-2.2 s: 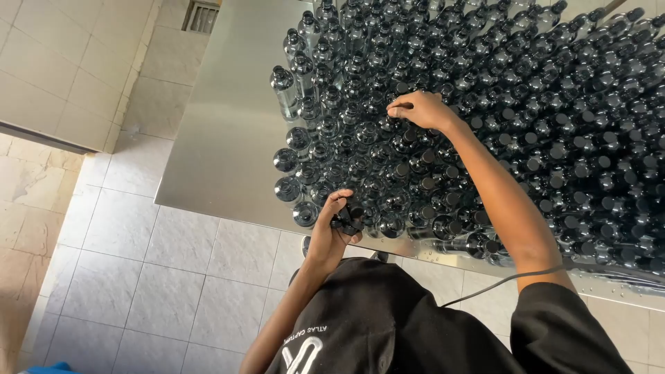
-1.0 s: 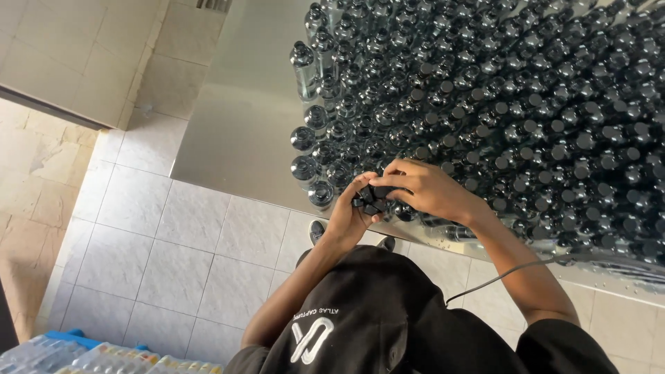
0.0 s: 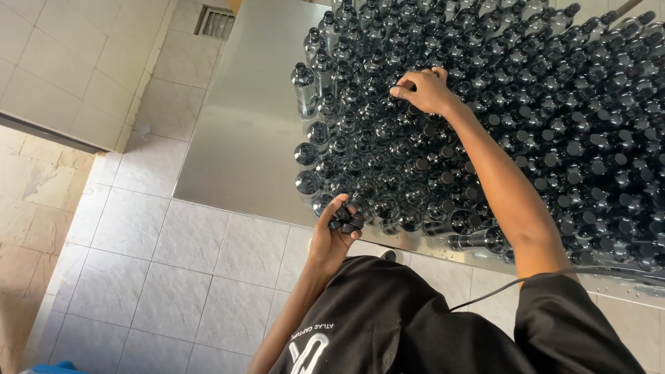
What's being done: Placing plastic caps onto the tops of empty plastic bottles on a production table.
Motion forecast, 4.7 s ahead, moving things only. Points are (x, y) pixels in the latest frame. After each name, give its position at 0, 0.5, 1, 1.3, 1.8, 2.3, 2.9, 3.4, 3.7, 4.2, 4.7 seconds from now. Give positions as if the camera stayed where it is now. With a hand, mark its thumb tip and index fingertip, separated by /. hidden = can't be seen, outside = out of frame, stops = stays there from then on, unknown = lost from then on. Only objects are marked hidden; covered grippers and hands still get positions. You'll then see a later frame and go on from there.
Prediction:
handful of black caps: (346, 218) (351, 215) (366, 201) (382, 210) (372, 216) (372, 220) (357, 223) (354, 227) (360, 224) (391, 203) (362, 200)
black bottle cap: hidden hidden hidden (389, 195) (413, 126) (414, 139) (411, 141) (436, 150) (454, 156) stops
black bottle cap: hidden hidden hidden hidden hidden hidden hidden hidden (371, 218) (440, 188) (430, 188)
left hand: (340, 200)/(346, 198) (344, 196)/(352, 194) (359, 183)/(368, 179) (374, 182)/(384, 184) (374, 205)/(370, 194) (375, 210)/(370, 199) (360, 216)/(354, 200) (359, 222)/(352, 206) (360, 214)/(353, 202) (397, 193)/(394, 188) (368, 193)/(361, 186)
right hand: (391, 90)/(397, 94) (393, 93)/(389, 93) (377, 130)/(381, 130) (383, 203)/(380, 194) (407, 138)/(406, 123) (401, 138)/(404, 140) (400, 147)/(397, 144) (393, 148)/(389, 135) (380, 230)/(361, 215) (438, 199)/(434, 181) (424, 195)/(425, 186)

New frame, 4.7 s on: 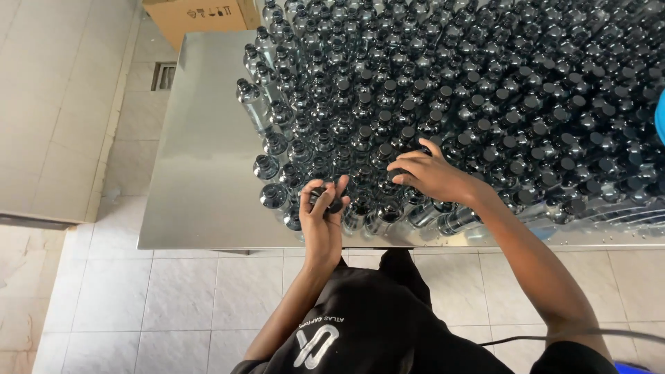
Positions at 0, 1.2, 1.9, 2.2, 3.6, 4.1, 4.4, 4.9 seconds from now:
handful of black caps: (326, 201) (354, 226) (375, 223) (326, 224) (346, 243) (379, 268) (369, 259) (370, 253)
black bottle cap: hidden hidden (392, 199) (406, 196) hidden (454, 191) stops
black bottle cap: hidden hidden hidden hidden hidden (398, 240) (412, 203) (399, 204)
left hand: (330, 191)/(321, 186) (349, 208)/(350, 199) (381, 194)/(401, 205) (327, 199)/(347, 197) (350, 217)/(365, 217) (398, 242)/(407, 247) (378, 239)/(390, 237) (377, 234)/(379, 221)
right hand: (391, 181)/(392, 174) (387, 180)/(388, 174) (388, 201)/(386, 190) (399, 207)/(400, 183) (376, 202)/(375, 189) (396, 250)/(396, 229) (406, 211)/(413, 192) (392, 202)/(400, 196)

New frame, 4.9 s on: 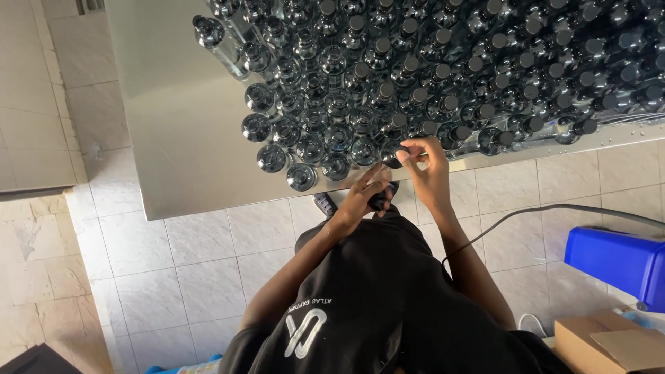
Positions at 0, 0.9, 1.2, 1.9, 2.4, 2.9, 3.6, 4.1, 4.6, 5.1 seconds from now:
handful of black caps: (377, 199) (380, 198) (378, 201) (370, 210) (353, 203) (363, 198) (363, 194) (362, 202) (378, 191) (349, 197)
black bottle cap: hidden hidden hidden (372, 197) (369, 151) (364, 148) (365, 149) hidden hidden hidden
black bottle cap: hidden hidden hidden hidden hidden hidden hidden hidden (370, 168) (369, 116)
left hand: (383, 183)/(383, 165) (385, 180)/(383, 163) (381, 187)/(388, 173) (373, 202)/(378, 167) (357, 191)/(361, 166) (362, 184)/(356, 157) (363, 182)/(356, 154) (359, 186)/(366, 162) (338, 162)/(375, 150) (343, 182)/(346, 161)
right hand: (397, 151)/(405, 143) (400, 145)/(392, 142) (397, 152)/(394, 142) (380, 197)/(366, 194) (365, 157)/(360, 143) (364, 163)/(354, 151) (358, 144)/(354, 146) (364, 151)/(358, 135) (367, 182)/(358, 163) (370, 125)/(366, 111)

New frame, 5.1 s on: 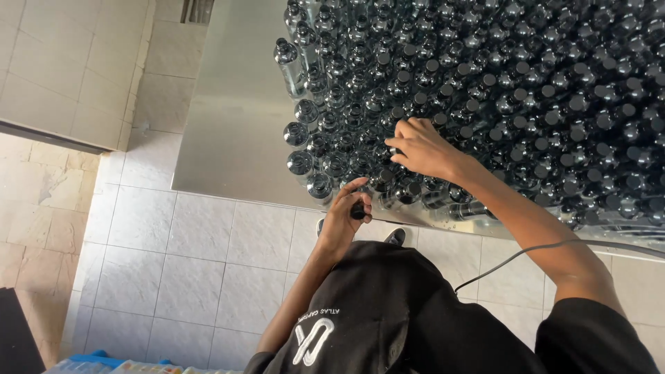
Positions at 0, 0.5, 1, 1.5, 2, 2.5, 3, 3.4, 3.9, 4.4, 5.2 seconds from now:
blue plastic bowl of black caps: outside outside outside outside outside outside outside outside outside outside (572, 116)
handful of black caps: (357, 211) (360, 209) (376, 191) hidden hidden hidden hidden hidden hidden hidden hidden
black bottle cap: hidden hidden hidden (382, 181) (376, 128) (374, 123) hidden hidden hidden hidden hidden
left hand: (356, 196)/(364, 180) (357, 193)/(366, 178) (373, 188)/(376, 163) (378, 180)/(364, 157) (349, 185)/(343, 159) (334, 188)/(339, 167) (358, 185)/(365, 172) (395, 172)/(400, 163) (461, 190)/(468, 186) (456, 190)/(464, 190) (550, 48)/outside
right hand: (393, 158)/(393, 147) (383, 148)/(385, 148) (381, 150)/(380, 144) (382, 197)/(375, 174) (368, 138)/(371, 120) (362, 130)/(365, 130) (387, 122)/(391, 109) outside outside outside (620, 145)/(619, 148)

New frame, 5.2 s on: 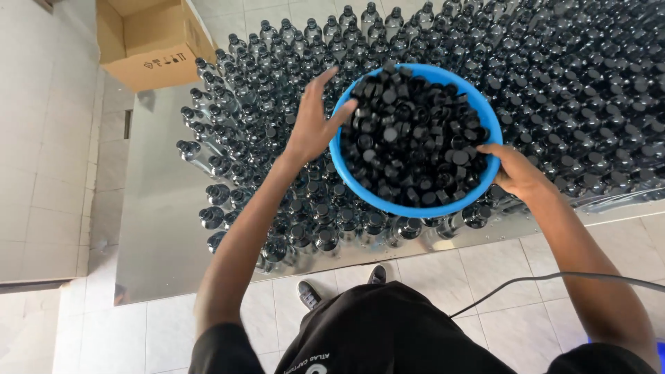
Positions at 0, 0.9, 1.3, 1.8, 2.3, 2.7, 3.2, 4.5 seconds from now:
handful of black caps: hidden hidden hidden (409, 108) (382, 95) (385, 125) (257, 171) (193, 232)
black bottle cap: hidden hidden hidden hidden (392, 67) (401, 103) (274, 135) (281, 159)
left hand: (352, 104)/(336, 69) (408, 119)/(411, 90) (417, 129)/(415, 103) (422, 114)/(421, 100) (384, 64)/(401, 71) (377, 100)/(395, 103) (247, 148)/(265, 146) (182, 215)/(197, 211)
right hand: (478, 147)/(479, 150) (471, 140)/(464, 149) (471, 138)/(464, 147) (470, 138)/(465, 148) (484, 129)/(493, 121) (399, 114)/(394, 81) (273, 149)/(270, 121) (270, 162)/(270, 162)

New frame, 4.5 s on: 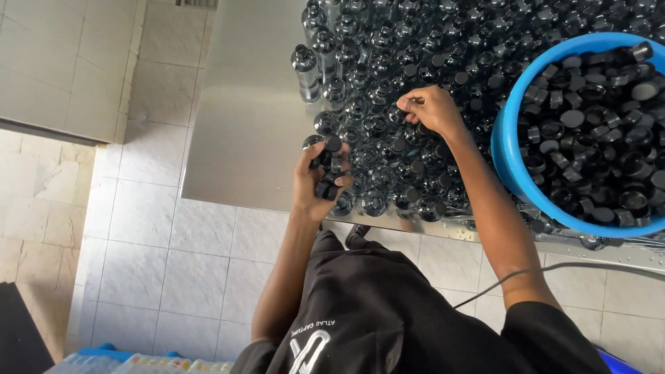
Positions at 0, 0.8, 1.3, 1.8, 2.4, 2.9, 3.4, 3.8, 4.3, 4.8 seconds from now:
handful of black caps: (328, 167) (301, 198) (278, 190) (288, 194) (314, 192) (322, 196) (314, 214) (301, 210) (277, 180) (300, 180)
black bottle cap: hidden (321, 178) (381, 118) (386, 113) (385, 117) hidden hidden hidden hidden hidden
black bottle cap: hidden hidden hidden hidden hidden hidden (324, 206) (381, 204) (381, 200) (377, 197)
left hand: (322, 144)/(337, 145) (316, 172)/(326, 180) (280, 164)/(302, 160) (282, 167)/(300, 159) (310, 164)/(332, 155) (321, 166)/(338, 163) (322, 181)/(334, 185) (311, 181)/(320, 187) (283, 152)/(293, 154) (307, 151)/(317, 155)
right hand: (400, 103)/(397, 102) (320, 185)/(314, 169) (373, 122)/(379, 111) (376, 118)/(376, 115) (377, 116)/(374, 112) (334, 180)/(334, 162) (320, 214)/(322, 201) (378, 210)/(384, 192) (373, 201)/(379, 194) (372, 196)/(374, 191)

